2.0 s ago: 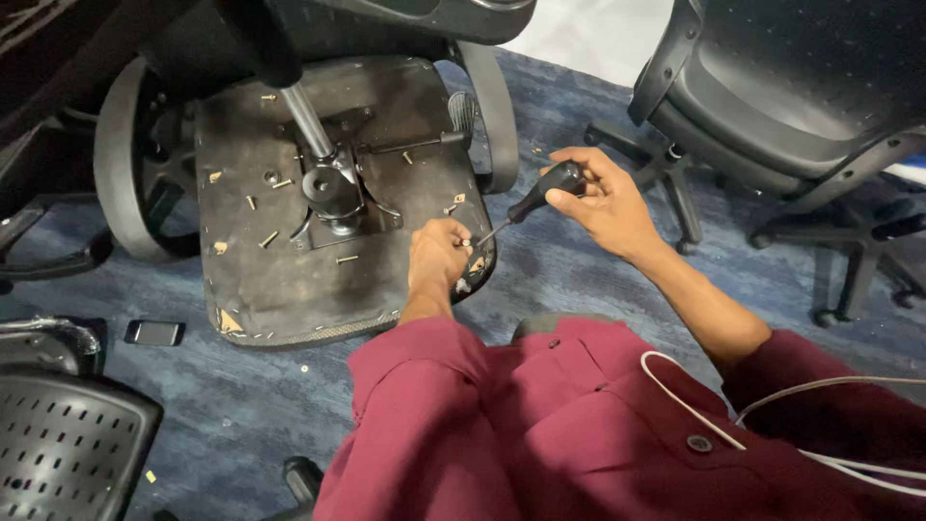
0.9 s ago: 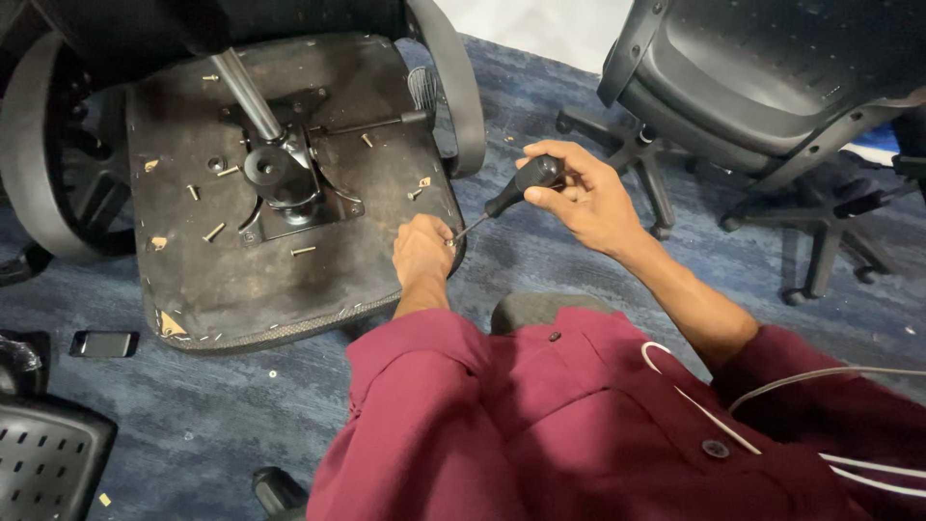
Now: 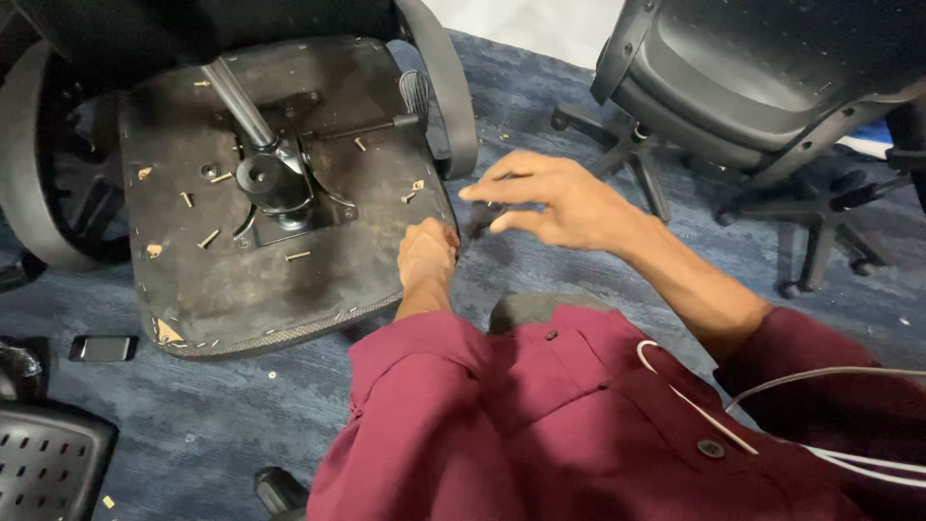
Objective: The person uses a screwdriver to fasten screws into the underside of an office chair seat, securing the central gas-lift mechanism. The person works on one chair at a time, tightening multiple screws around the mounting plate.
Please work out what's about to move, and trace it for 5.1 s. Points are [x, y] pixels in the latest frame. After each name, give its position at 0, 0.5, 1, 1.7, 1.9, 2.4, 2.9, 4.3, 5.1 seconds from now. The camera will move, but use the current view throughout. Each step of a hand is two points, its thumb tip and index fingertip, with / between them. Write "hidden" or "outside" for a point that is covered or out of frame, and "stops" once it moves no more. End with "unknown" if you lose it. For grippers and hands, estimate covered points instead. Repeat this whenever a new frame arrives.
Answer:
black-handled screwdriver: [482, 216] [497, 207] [517, 190] [502, 190] [499, 190] [497, 194] [496, 198] [465, 216] [459, 218]
left hand: [449, 247]/[453, 240] [448, 243]/[449, 242] [454, 255]/[452, 247] [453, 258]/[445, 249] [450, 257]/[445, 249] [446, 256]/[447, 250] [450, 257]/[446, 247] [455, 264]/[448, 251] [451, 276]/[434, 242]
right hand: [501, 230]/[471, 196] [519, 211]/[508, 176] [543, 190]/[535, 155] [530, 195]/[518, 157] [528, 195]/[513, 157] [526, 199]/[509, 161] [526, 201]/[504, 166] [494, 209]/[461, 192] [480, 217]/[454, 191]

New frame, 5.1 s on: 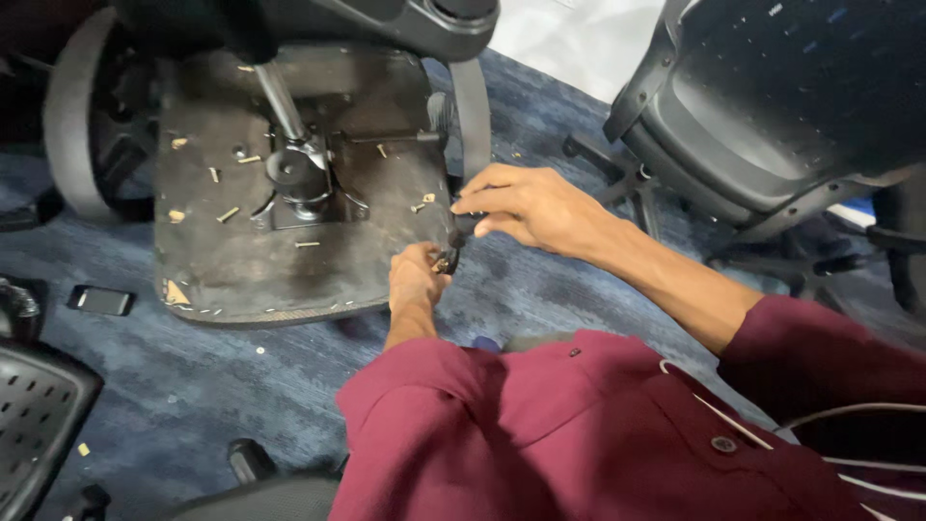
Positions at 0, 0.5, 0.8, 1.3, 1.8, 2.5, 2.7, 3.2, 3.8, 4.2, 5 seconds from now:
black-handled screwdriver: [460, 233] [468, 242] [476, 244] [474, 242] [475, 236] [476, 241] [473, 241] [474, 241] [476, 232] [474, 246] [473, 246]
left hand: [447, 281]/[435, 247] [473, 264]/[463, 242] [471, 263]/[465, 241] [495, 265]/[479, 241] [491, 260]/[475, 238] [493, 264]/[480, 247] [489, 266]/[476, 245] [485, 268]/[472, 252] [489, 265]/[477, 249] [485, 264]/[477, 242] [479, 267]/[467, 245]
right hand: [480, 234]/[458, 207] [482, 257]/[464, 219] [506, 245]/[483, 235] [485, 243]/[497, 210] [500, 241]/[480, 214] [486, 243]/[496, 211] [483, 247]/[484, 216] [482, 257]/[488, 227] [477, 252]/[483, 216] [480, 244]/[491, 216] [495, 261]/[467, 229]

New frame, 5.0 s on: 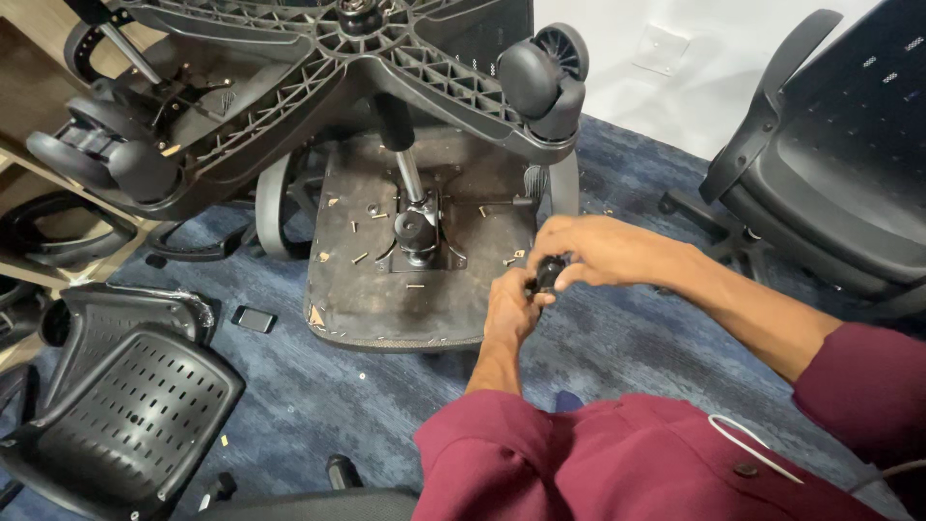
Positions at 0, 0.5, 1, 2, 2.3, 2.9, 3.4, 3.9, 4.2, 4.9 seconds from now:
left hand: [552, 296]/[542, 275] [556, 301]/[543, 281] [558, 304]/[550, 286] [554, 303]/[547, 292] [556, 305]/[550, 289] [556, 304]/[551, 290] [558, 301]/[556, 286] [557, 302]/[560, 290] [555, 303]/[557, 292] [556, 302]/[554, 295]
right hand: [557, 290]/[535, 261] [556, 293]/[536, 274] [572, 288]/[549, 279] [554, 286]/[554, 260] [557, 288]/[543, 268] [554, 283]/[556, 259] [556, 283]/[557, 259] [550, 287]/[554, 263] [552, 285]/[559, 263] [555, 289]/[548, 268]

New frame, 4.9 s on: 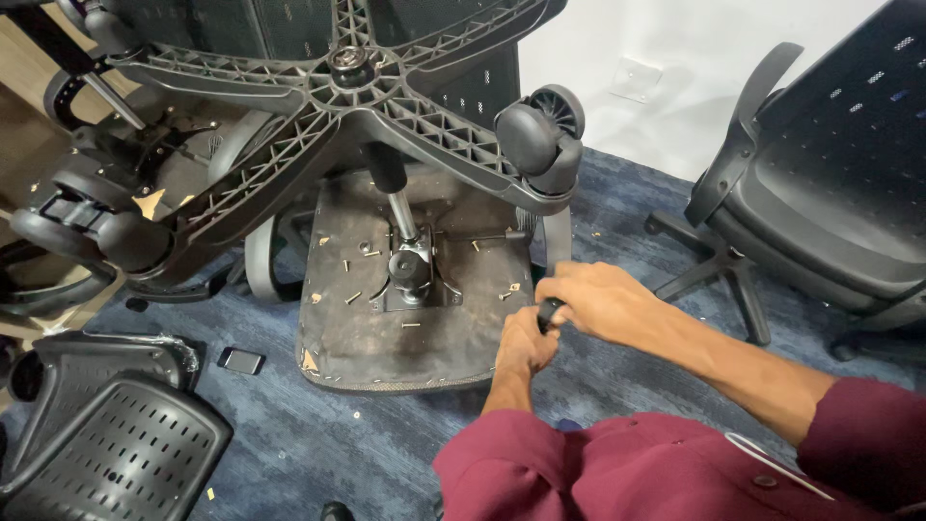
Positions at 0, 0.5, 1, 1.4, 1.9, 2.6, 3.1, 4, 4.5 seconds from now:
right hand: [554, 320]/[546, 299] [541, 320]/[551, 293] [544, 324]/[549, 292] [546, 318]/[552, 288] [558, 332]/[545, 304] [551, 312]/[564, 292] [554, 314]/[564, 288] [544, 320]/[556, 291] [556, 331]/[548, 297]

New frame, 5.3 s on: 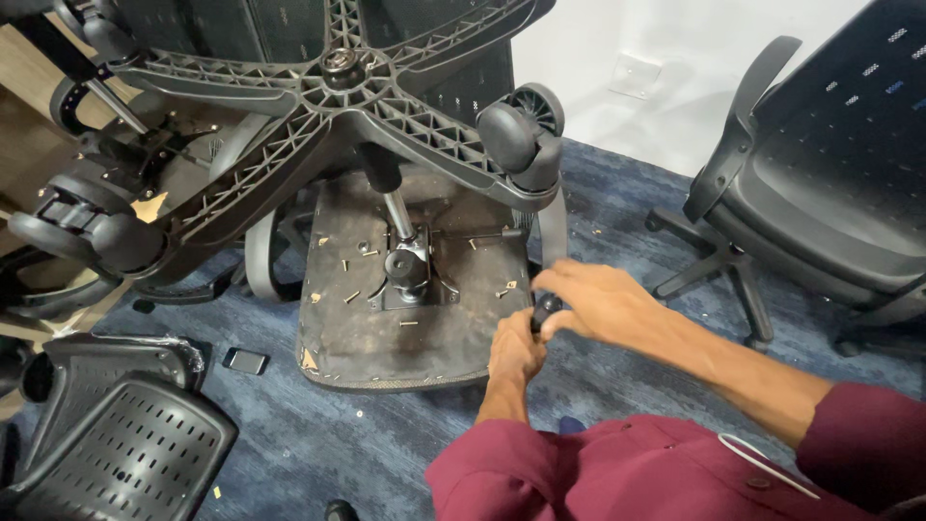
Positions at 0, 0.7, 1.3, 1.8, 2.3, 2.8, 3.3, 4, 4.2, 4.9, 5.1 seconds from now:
right hand: [545, 325]/[541, 291] [537, 325]/[548, 304] [544, 318]/[565, 292] [540, 309]/[564, 289] [534, 315]/[563, 290] [536, 321]/[550, 298] [543, 332]/[551, 305] [543, 328]/[559, 303] [548, 336]/[544, 312] [535, 333]/[557, 307] [546, 334]/[545, 313]

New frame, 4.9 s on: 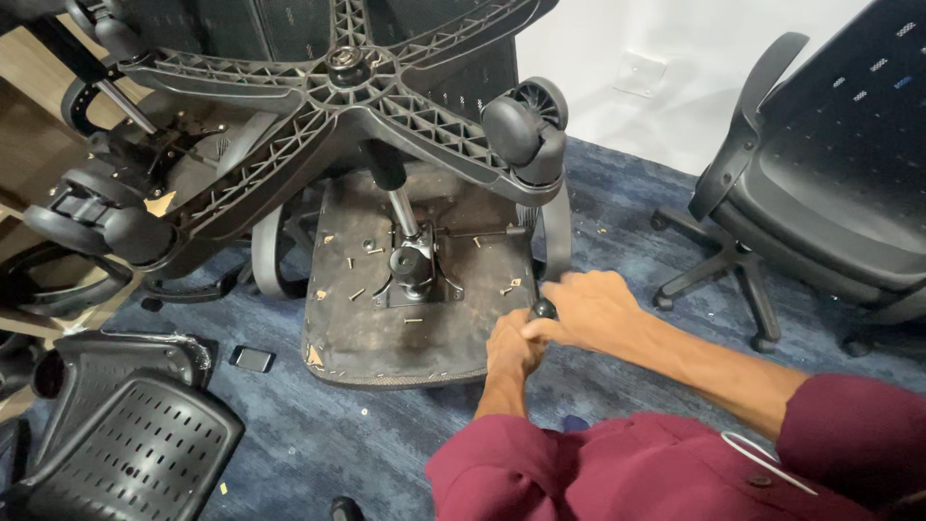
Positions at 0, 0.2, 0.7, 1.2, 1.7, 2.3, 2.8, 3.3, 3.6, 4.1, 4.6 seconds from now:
black-handled screwdriver: [543, 311] [541, 320] [549, 322] [545, 327] [543, 329] [544, 326] [543, 330] [542, 331] [541, 329] stops
right hand: [535, 332]/[557, 306] [546, 333]/[545, 312] [555, 330]/[551, 310] [539, 326]/[558, 305] [542, 321]/[570, 307] [549, 341]/[545, 315] [538, 337]/[557, 309] [538, 324]/[558, 307] [551, 324]/[552, 307] [537, 318]/[560, 301] [534, 321]/[551, 297]

